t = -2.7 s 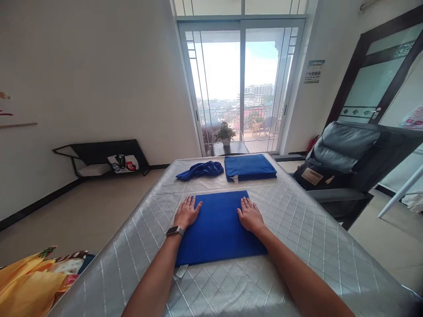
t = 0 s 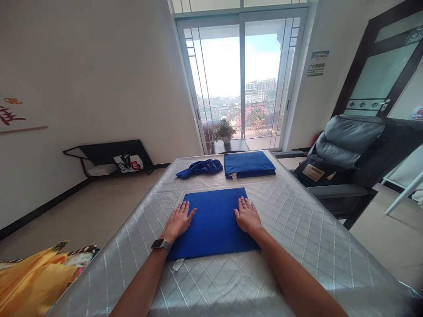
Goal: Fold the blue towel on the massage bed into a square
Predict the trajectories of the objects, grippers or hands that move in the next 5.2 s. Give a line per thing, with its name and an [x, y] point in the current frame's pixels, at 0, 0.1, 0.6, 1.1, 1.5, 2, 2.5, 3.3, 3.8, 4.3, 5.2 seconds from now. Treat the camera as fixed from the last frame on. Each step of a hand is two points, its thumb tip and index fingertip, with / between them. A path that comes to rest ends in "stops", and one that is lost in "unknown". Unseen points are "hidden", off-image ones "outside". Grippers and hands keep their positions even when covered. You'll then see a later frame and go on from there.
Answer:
left hand: [194, 211]/[187, 203] [198, 209]/[189, 201] [238, 211]/[236, 201] [196, 211]/[190, 203] [197, 211]/[191, 203] [197, 212]/[191, 203] [206, 205]/[197, 199] [209, 197]/[204, 192] [201, 197]/[193, 193] [242, 195]/[241, 189] [199, 198]/[192, 193]

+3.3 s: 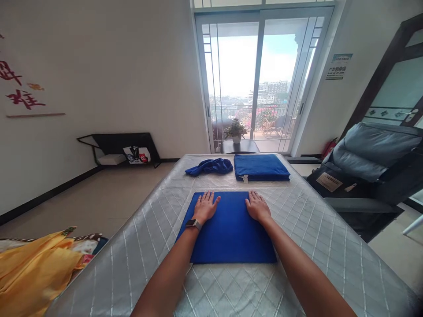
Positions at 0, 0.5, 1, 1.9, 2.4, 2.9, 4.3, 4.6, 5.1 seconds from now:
left hand: [219, 198]/[214, 192] [210, 198]/[202, 192] [255, 199]/[253, 193] [209, 198]/[202, 192] [208, 198]/[202, 192] [209, 198]/[202, 192] [207, 199]/[201, 192] [232, 196]/[225, 190] [246, 200]/[240, 193]

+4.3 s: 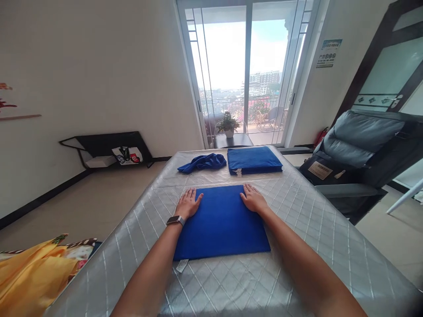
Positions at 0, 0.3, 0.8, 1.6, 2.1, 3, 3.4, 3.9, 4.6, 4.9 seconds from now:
left hand: [201, 195]/[194, 189] [226, 191]/[219, 185] [240, 193]/[234, 187] [208, 194]/[203, 188] [208, 194]/[203, 188] [218, 190]/[211, 185] [247, 197]/[242, 190] [201, 196]/[195, 190] [201, 194]/[194, 189] [246, 199]/[240, 191]
right hand: [240, 193]/[244, 185] [241, 193]/[244, 185] [242, 193]/[244, 185] [242, 193]/[244, 185] [241, 193]/[243, 185] [241, 193]/[244, 185] [243, 194]/[244, 185] [242, 193]/[244, 185] [241, 202]/[245, 192] [244, 204]/[245, 192]

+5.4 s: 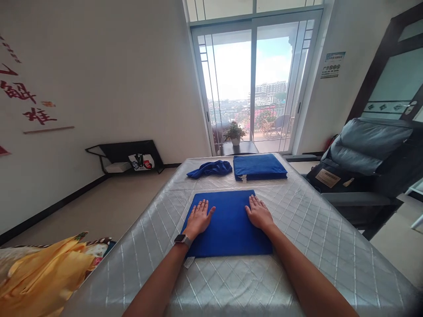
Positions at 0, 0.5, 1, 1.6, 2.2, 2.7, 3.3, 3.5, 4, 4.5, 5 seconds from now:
left hand: [215, 210]/[210, 202] [210, 210]/[203, 202] [208, 212]/[204, 203] [248, 220]/[244, 207] [207, 224]/[198, 212] [207, 223]/[199, 209] [246, 233]/[242, 218] [214, 235]/[212, 221] [202, 241]/[195, 224] stops

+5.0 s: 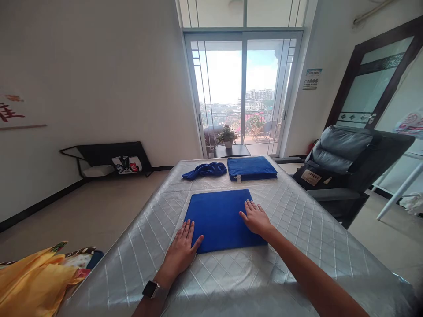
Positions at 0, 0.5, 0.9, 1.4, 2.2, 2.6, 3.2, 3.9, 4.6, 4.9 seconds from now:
left hand: [202, 238]/[193, 223] [234, 221]/[224, 210] [245, 215]/[240, 206] [205, 215]/[197, 207] [201, 217]/[194, 208] [201, 215]/[193, 206] [246, 206]/[241, 198] [205, 205]/[196, 199] [205, 205]/[196, 199] [207, 202]/[197, 197]
right hand: [241, 214]/[246, 204] [243, 214]/[247, 205] [244, 216]/[246, 205] [242, 215]/[247, 204] [240, 204]/[244, 196] [240, 203]/[244, 195] [242, 205]/[244, 196] [240, 204]/[244, 196] [240, 197]/[244, 190] [240, 197]/[244, 190]

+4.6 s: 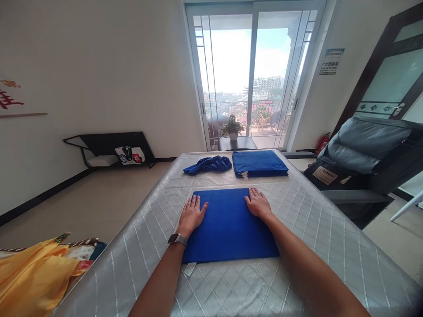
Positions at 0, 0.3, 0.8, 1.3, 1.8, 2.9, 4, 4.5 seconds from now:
left hand: [207, 204]/[198, 197] [209, 201]/[199, 195] [248, 198]/[244, 191] [211, 198]/[205, 191] [212, 197]/[206, 190] [245, 206]/[239, 197] [208, 205]/[198, 197] [206, 206]/[197, 197]
right hand: [246, 196]/[250, 188] [246, 196]/[250, 188] [248, 198]/[250, 188] [246, 196]/[250, 188] [247, 198]/[249, 188] [248, 205]/[251, 195] [245, 196]/[249, 188] [245, 196]/[249, 188]

